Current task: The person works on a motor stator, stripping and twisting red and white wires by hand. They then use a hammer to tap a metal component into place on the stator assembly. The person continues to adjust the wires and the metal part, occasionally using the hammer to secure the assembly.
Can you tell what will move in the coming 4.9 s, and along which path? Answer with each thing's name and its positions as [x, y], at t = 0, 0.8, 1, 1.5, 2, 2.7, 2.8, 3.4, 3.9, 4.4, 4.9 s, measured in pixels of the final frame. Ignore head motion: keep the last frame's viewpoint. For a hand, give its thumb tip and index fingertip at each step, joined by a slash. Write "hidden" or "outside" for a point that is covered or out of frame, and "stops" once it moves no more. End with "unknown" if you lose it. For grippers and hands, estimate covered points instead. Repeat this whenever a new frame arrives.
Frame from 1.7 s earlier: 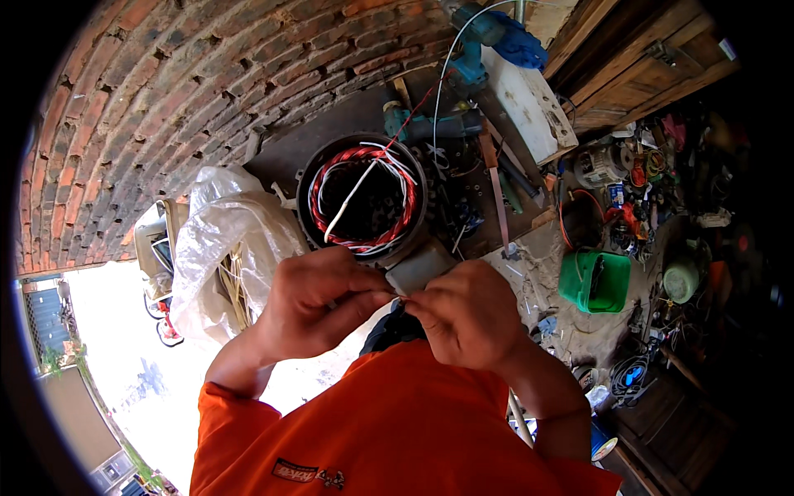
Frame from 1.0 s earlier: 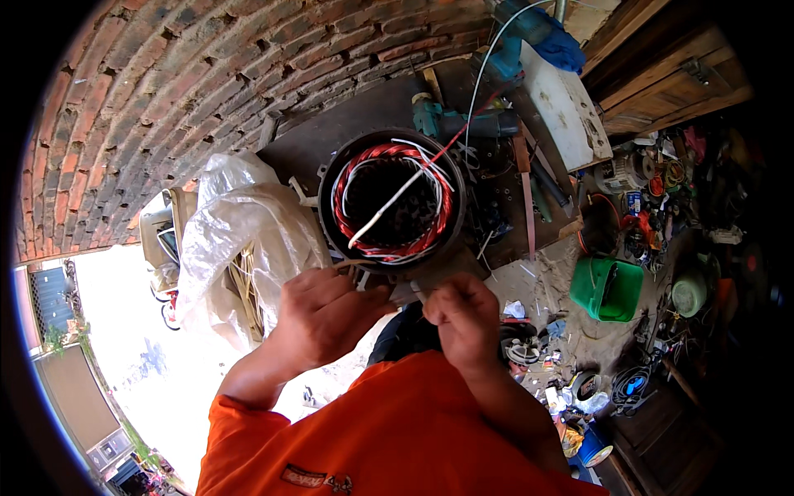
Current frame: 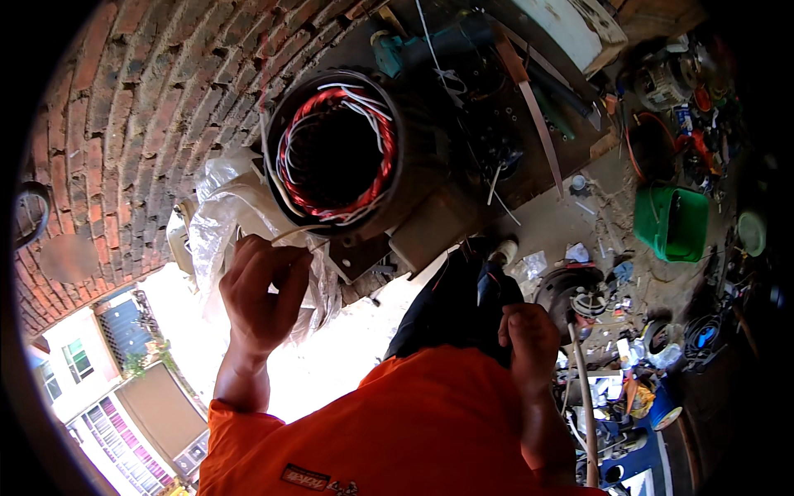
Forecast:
lead wire with tan sleeve: [293, 232] [279, 229] [274, 229] [282, 233] [290, 229] [270, 227] [270, 232] [271, 228] stops
bunch of thin red wires: hidden [474, 260] [474, 260] [474, 260] [474, 260] [474, 260] [474, 260] [471, 248] [475, 260] [454, 235] [469, 241]
left hand: [300, 257]/[296, 255] [274, 207]/[271, 207] [273, 194]/[277, 193] [280, 197]/[282, 197] [283, 202]/[292, 195] [263, 211]/[272, 198] [262, 217]/[273, 201] [264, 214]/[265, 203] [267, 213]/[268, 206] [265, 213]/[266, 205] [261, 214]/[261, 206]
right hand: [513, 317]/[505, 311] [442, 331]/[435, 330] [431, 326]/[426, 326] [430, 319]/[422, 318] [432, 315]/[424, 315] [430, 312]/[423, 312] [430, 312]/[423, 312] [443, 252]/[448, 241] [440, 270]/[454, 263] [410, 254]/[417, 239] [406, 247]/[404, 242]

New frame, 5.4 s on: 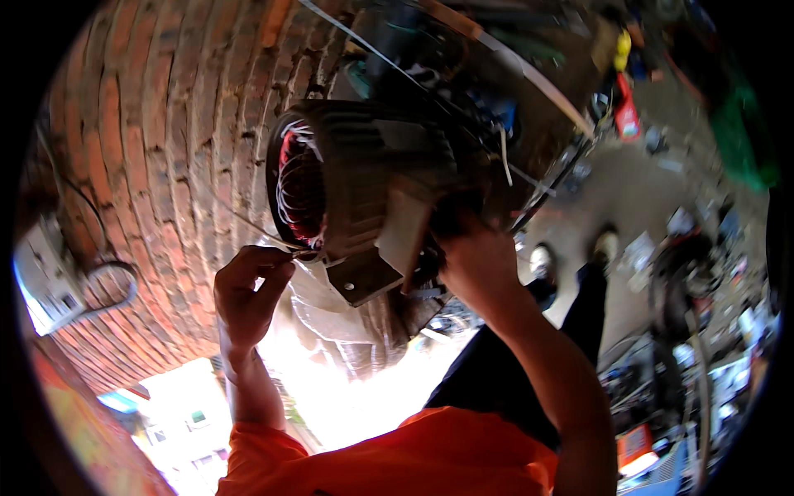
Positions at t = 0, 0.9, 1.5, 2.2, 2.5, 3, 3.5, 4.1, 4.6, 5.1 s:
lead wire with tan sleeve: [301, 254] [305, 265] [297, 265] [306, 266] [308, 264] [302, 256] [290, 256] [266, 249] [261, 249] [266, 253]
left hand: [286, 269]/[284, 258] [311, 293]/[299, 272] [310, 290]/[298, 278] [318, 296]/[303, 269] [318, 292]/[311, 262] [328, 276]/[322, 254] [270, 255]/[277, 240] [246, 250]/[250, 235] [248, 249]/[252, 233] [251, 256]/[253, 239]
right hand: [449, 260]/[437, 237] [516, 277]/[511, 256] [564, 184]/[565, 177] [590, 96]/[601, 92] [583, 92]/[593, 88] [591, 103]/[594, 79] [537, 303]/[543, 295] [490, 341]/[495, 337] [476, 340]/[480, 335] [466, 341]/[471, 337]

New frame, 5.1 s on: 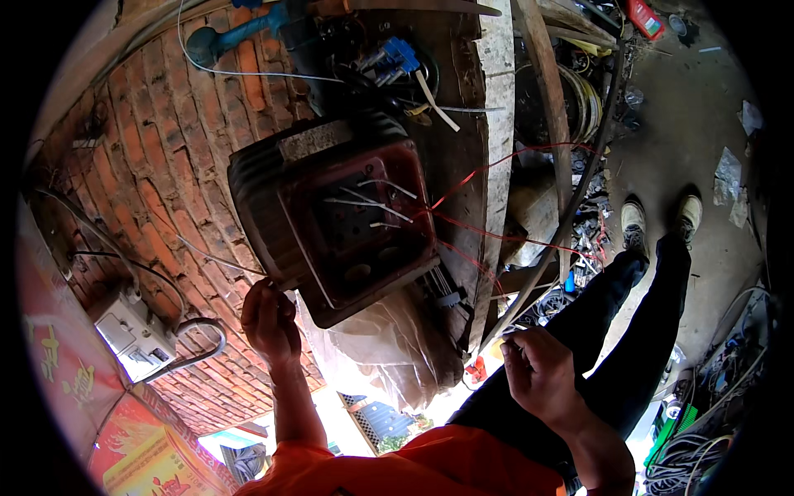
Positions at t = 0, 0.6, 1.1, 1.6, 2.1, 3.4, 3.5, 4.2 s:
lead wire with tan sleeve: [278, 286] [270, 289] [267, 292] [264, 284] [272, 292] [287, 270] [288, 269] [303, 258]
bunch of thin red wires: [478, 231] [478, 231] [478, 231] [478, 231] [478, 231] [512, 163] [517, 158] [535, 153]
left hand: [265, 291]/[263, 276] [261, 291]/[258, 283] [255, 297]/[251, 287] [249, 283]/[251, 270] [261, 292]/[261, 280] [276, 280]/[273, 267] [279, 279]/[274, 266] [299, 258]/[298, 246]
right hand: [507, 348]/[512, 343] [506, 347]/[512, 343] [508, 350]/[514, 346] [510, 346]/[516, 344] [506, 344]/[513, 343] [416, 229]/[410, 218] [420, 226]/[413, 215] [482, 221]/[504, 201]

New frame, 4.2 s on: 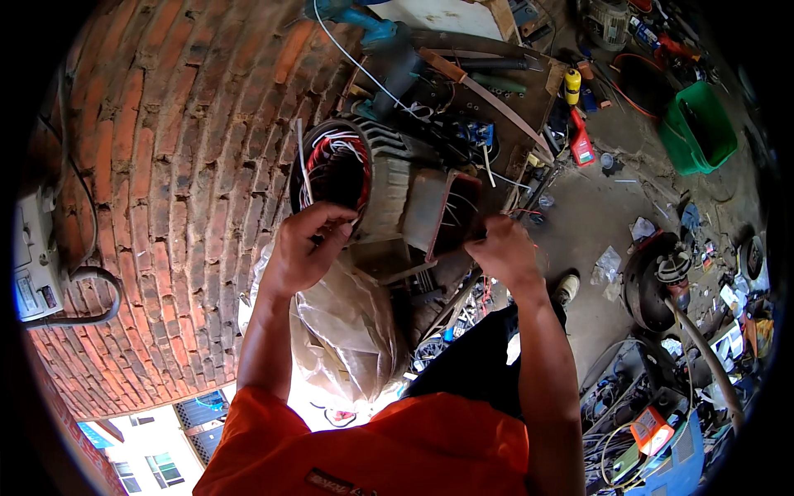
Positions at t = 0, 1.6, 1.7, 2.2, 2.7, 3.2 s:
bunch of thin red wires: [511, 213] [513, 287] [513, 289] [512, 297] [506, 291] [495, 223]
left hand: [342, 226]/[349, 215] [483, 241]/[486, 222] [484, 244]/[487, 222] [498, 251]/[494, 241] [502, 247]/[499, 240] [491, 242]/[500, 238]
right hand: [475, 242]/[485, 235] [547, 229]/[548, 222] [549, 229]/[548, 222] [572, 237]/[568, 233] [568, 237]/[566, 227] [569, 193]/[564, 184]

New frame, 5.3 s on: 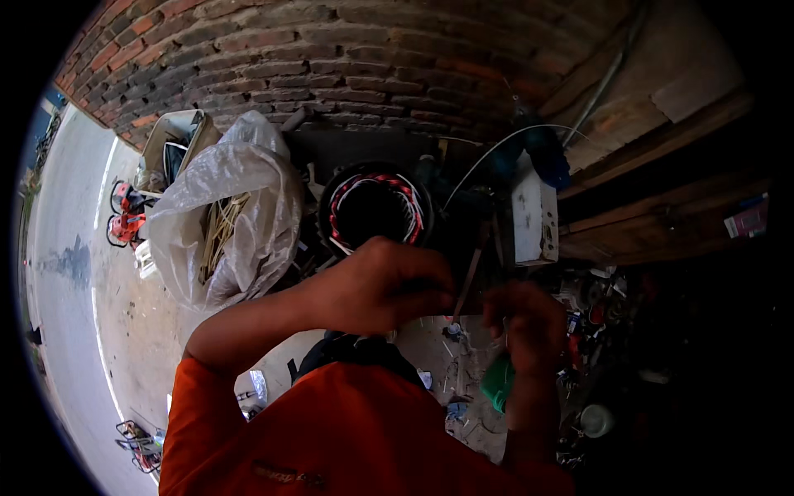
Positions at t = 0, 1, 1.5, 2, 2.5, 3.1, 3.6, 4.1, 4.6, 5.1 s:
lead wire with cream and white sleeves: [465, 304] [447, 317] [450, 308] [445, 307] [443, 307] [438, 306] [435, 304] [347, 263] [303, 256] [307, 255]
left hand: [452, 309]/[458, 302] [458, 337]/[465, 335] [450, 331]/[461, 327] [439, 330]/[453, 327] [436, 331]/[452, 329] [435, 332]/[450, 328] [434, 329]/[446, 326] [350, 274]/[358, 271] [312, 284]/[316, 274] [306, 283]/[301, 268]
right hand: [495, 321]/[498, 295] [484, 335]/[473, 340] [474, 335]/[479, 337] [461, 340]/[474, 333] [467, 333]/[459, 335] [455, 340]/[462, 334] [461, 335]/[474, 332] [403, 298]/[407, 298] [365, 330]/[372, 327] [342, 318]/[365, 315]

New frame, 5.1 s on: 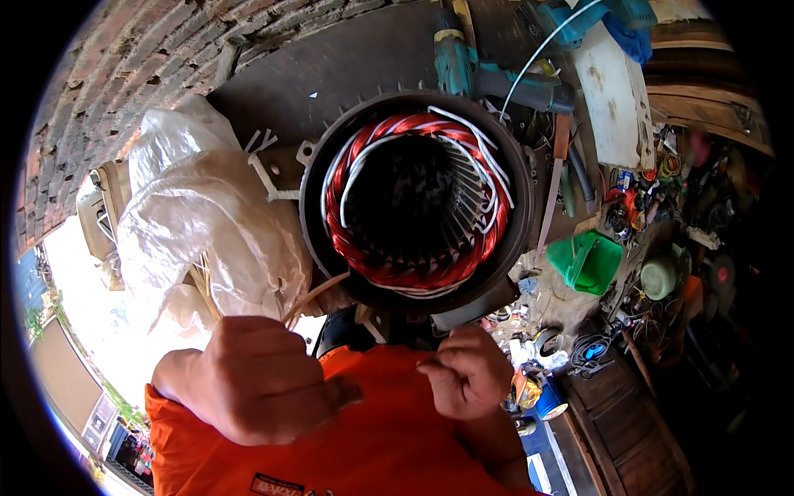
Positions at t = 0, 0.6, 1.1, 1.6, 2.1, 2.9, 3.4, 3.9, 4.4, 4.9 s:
long knife with wooden handle: [556, 177] [556, 177] [551, 164] [577, 179] [619, 365] [575, 362] [575, 358] [650, 263] [572, 178] [561, 150]
lead wire with cream and white sleeves: [314, 293] [315, 294] [308, 304] [308, 306] [315, 305] [319, 304] [322, 302] [315, 307] [312, 307] [349, 297]
left hand: [342, 395]/[322, 389] [331, 365]/[333, 368] [339, 373]/[337, 374] [357, 396]/[349, 390] [368, 399]/[357, 394] [374, 394]/[360, 391] [372, 393]/[361, 389] [359, 376]/[347, 377] [360, 373]/[362, 376] [386, 337]/[386, 337]
right hand: [408, 364]/[438, 353] [520, 324]/[523, 316] [533, 187]/[551, 184] [567, 204]/[574, 198] [635, 343]/[643, 307] [508, 319]/[517, 309] [505, 325]/[514, 310] [629, 253]/[621, 253] [561, 185]/[562, 200] [555, 153]/[560, 154]

